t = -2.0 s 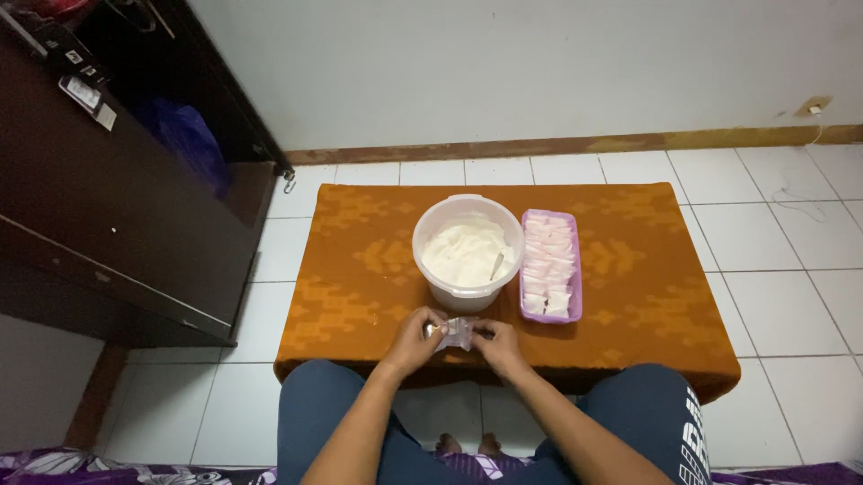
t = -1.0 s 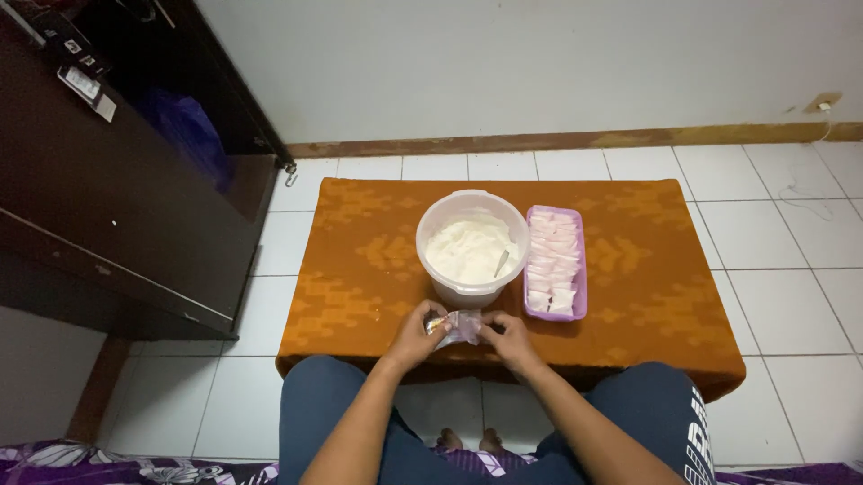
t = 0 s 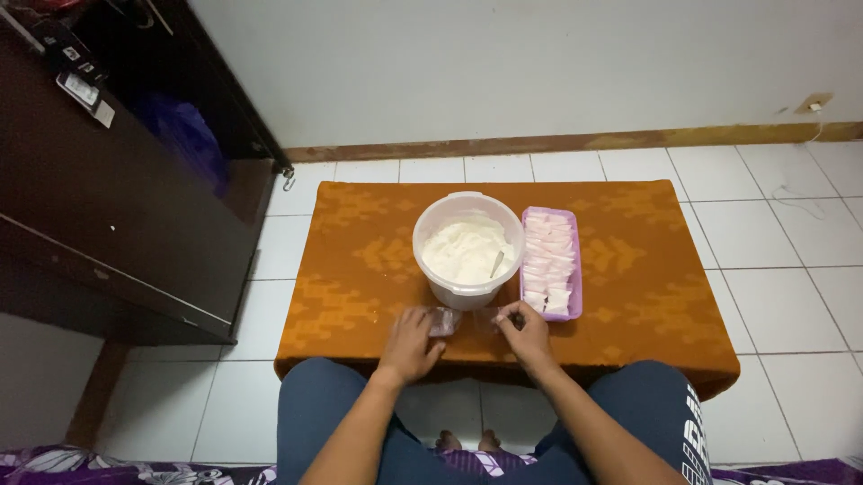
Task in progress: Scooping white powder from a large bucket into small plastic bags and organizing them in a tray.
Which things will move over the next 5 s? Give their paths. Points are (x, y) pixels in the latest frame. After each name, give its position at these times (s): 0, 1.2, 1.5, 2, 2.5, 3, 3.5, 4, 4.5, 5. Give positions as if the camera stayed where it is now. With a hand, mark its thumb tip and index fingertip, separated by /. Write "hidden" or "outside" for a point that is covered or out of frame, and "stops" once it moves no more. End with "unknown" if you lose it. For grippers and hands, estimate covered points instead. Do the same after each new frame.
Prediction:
stack of small clear plastic bags: (440, 322) (441, 329) (422, 324) stops
small clear plastic bag: (487, 321) (483, 319) (475, 319) (473, 316) (478, 327) (478, 324) (471, 334) stops
left hand: (441, 348)/(436, 320) (437, 309)/(432, 303) (473, 322)/(472, 320) (459, 328)/(468, 313) (471, 335)/(470, 321) (478, 335)/(472, 327) (474, 334)/(469, 327) (474, 343)/(472, 329) (473, 341)/(471, 337) (473, 342)/(470, 339)
right hand: (495, 319)/(496, 316) (490, 320)/(489, 314) (478, 330)/(474, 324) (470, 335)/(475, 320) (487, 325)/(493, 314) (481, 328)/(488, 317) (475, 343)/(473, 334) (483, 336)/(479, 335) (481, 340)/(476, 339) (479, 343)/(475, 330)

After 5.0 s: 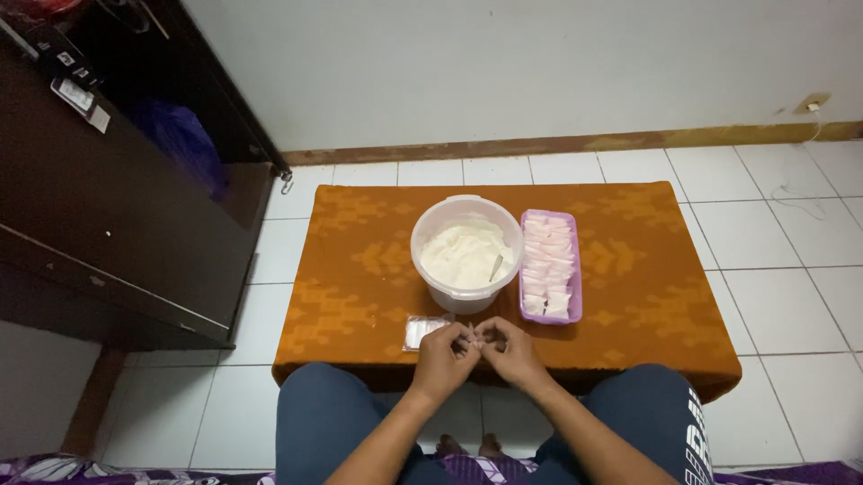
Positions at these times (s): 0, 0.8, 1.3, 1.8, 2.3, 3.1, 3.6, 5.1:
small clear plastic bag: (473, 337) (475, 346) (474, 350) (471, 354) (470, 353) (445, 290) (461, 227) (464, 229)
metal spoon: (495, 268) (495, 268) (495, 268) (495, 268) (495, 268) (495, 268) (486, 266) (538, 221)
left hand: (473, 346)/(470, 343) (474, 339)/(474, 337) (470, 338)/(467, 340) (482, 371)/(486, 338) (484, 372)/(482, 340) (469, 304)/(455, 285) (478, 239)/(467, 222) (480, 243)/(468, 224)
right hand: (479, 347)/(475, 333) (476, 349)/(469, 341) (474, 354)/(476, 343) (478, 351)/(481, 348) (476, 357)/(482, 348) (513, 273)/(520, 264) (487, 258)/(487, 251) (572, 213)/(562, 210)

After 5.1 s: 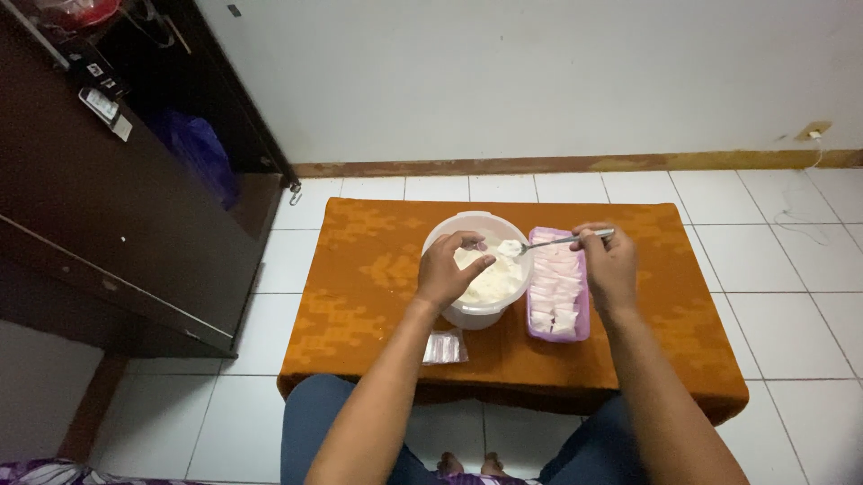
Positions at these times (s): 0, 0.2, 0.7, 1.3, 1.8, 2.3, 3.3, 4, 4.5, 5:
metal spoon: (550, 242) (545, 236) (511, 248) (496, 280) (524, 278) (545, 259) (505, 249) (526, 247) (501, 280) (532, 274)
right hand: (584, 236)/(574, 232) (577, 228)/(568, 223) (526, 252)/(516, 250) (505, 284)/(500, 280) (545, 275)/(535, 272) (572, 256)/(563, 251) (519, 251)/(509, 246) (543, 250)/(537, 245) (511, 276)/(507, 275) (552, 271)/(543, 269)

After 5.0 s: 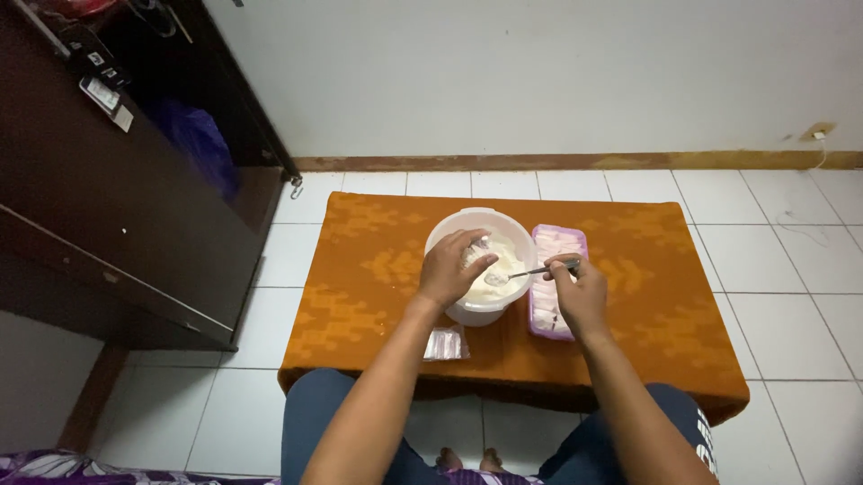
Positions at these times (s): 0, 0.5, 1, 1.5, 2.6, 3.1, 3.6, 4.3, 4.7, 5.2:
metal spoon: (534, 271) (557, 251) (540, 238) (524, 243) (502, 278) (505, 279) stops
left hand: (494, 261)/(487, 236) (495, 264)/(485, 239) (494, 265)/(486, 240) (495, 264)/(486, 241) (490, 258)/(485, 240) (487, 256)/(478, 237) (495, 270)/(482, 234) (476, 251)/(479, 235) (483, 256)/(484, 251) (484, 253)/(484, 252)
right hand: (554, 268)/(545, 265) (586, 247)/(577, 243) (568, 234)/(559, 228) (549, 241)/(540, 235) (511, 272)/(513, 271) (485, 256)/(490, 251) (509, 248)/(502, 246) (510, 249)/(506, 246) (506, 251)/(503, 246) (503, 253)/(501, 250)

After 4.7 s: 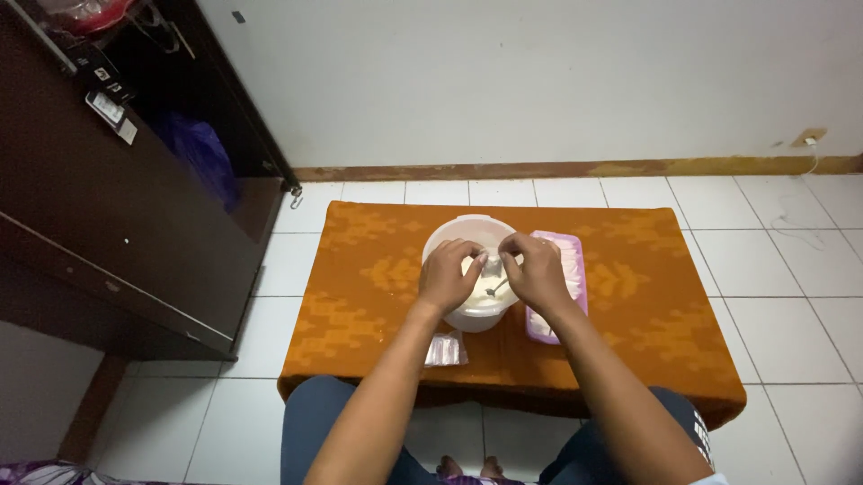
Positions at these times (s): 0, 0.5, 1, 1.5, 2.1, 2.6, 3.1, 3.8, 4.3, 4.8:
small clear plastic bag: (491, 263) (491, 265) (488, 268) (490, 268) (544, 251) (553, 322) (542, 324) stops
left hand: (482, 263)/(483, 258) (483, 259)/(482, 258) (485, 265)/(484, 264) (485, 263)/(481, 264) (488, 278)/(487, 269) (489, 277)/(490, 263) (488, 277)/(488, 265) (486, 279)/(487, 268) (487, 274)/(480, 282) (483, 279)/(492, 255)
right hand: (505, 257)/(502, 253) (501, 259)/(500, 256) (494, 261)/(494, 260) (502, 264)/(504, 263) (571, 245)/(568, 242) (569, 318)/(564, 310) (554, 334)/(541, 319) (557, 330)/(553, 326) (559, 303)/(556, 302) (518, 343)/(512, 334)

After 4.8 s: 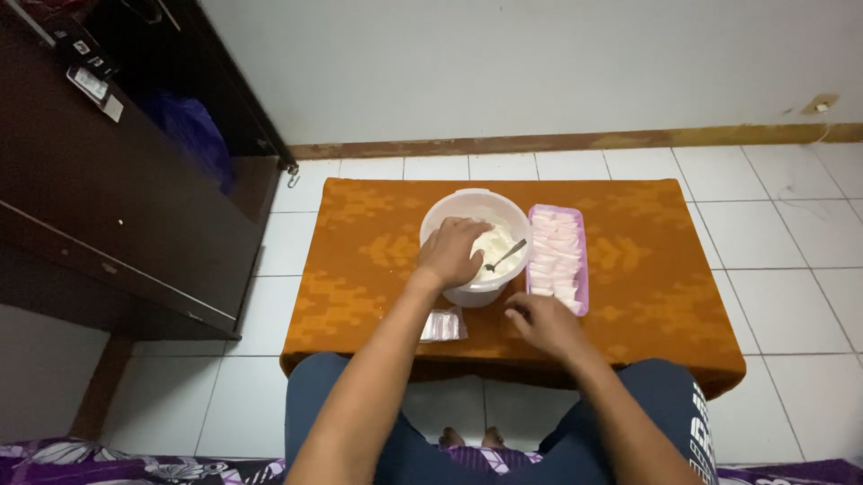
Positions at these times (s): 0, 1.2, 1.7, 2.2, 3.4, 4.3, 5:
small clear plastic bag: hidden hidden (455, 324) (474, 325) (487, 331) stops
left hand: (480, 254)/(489, 230) (440, 339)/(438, 316) (442, 338)/(440, 317) (443, 338)/(439, 317) (479, 330)/(472, 324) (482, 330)/(483, 331) (485, 345)/(485, 331)
right hand: (515, 317)/(509, 308) (452, 332)/(453, 320) (455, 326)/(457, 318) (484, 320)/(484, 314) (497, 333)/(497, 334) (486, 343)/(488, 341) (484, 334)/(485, 338)

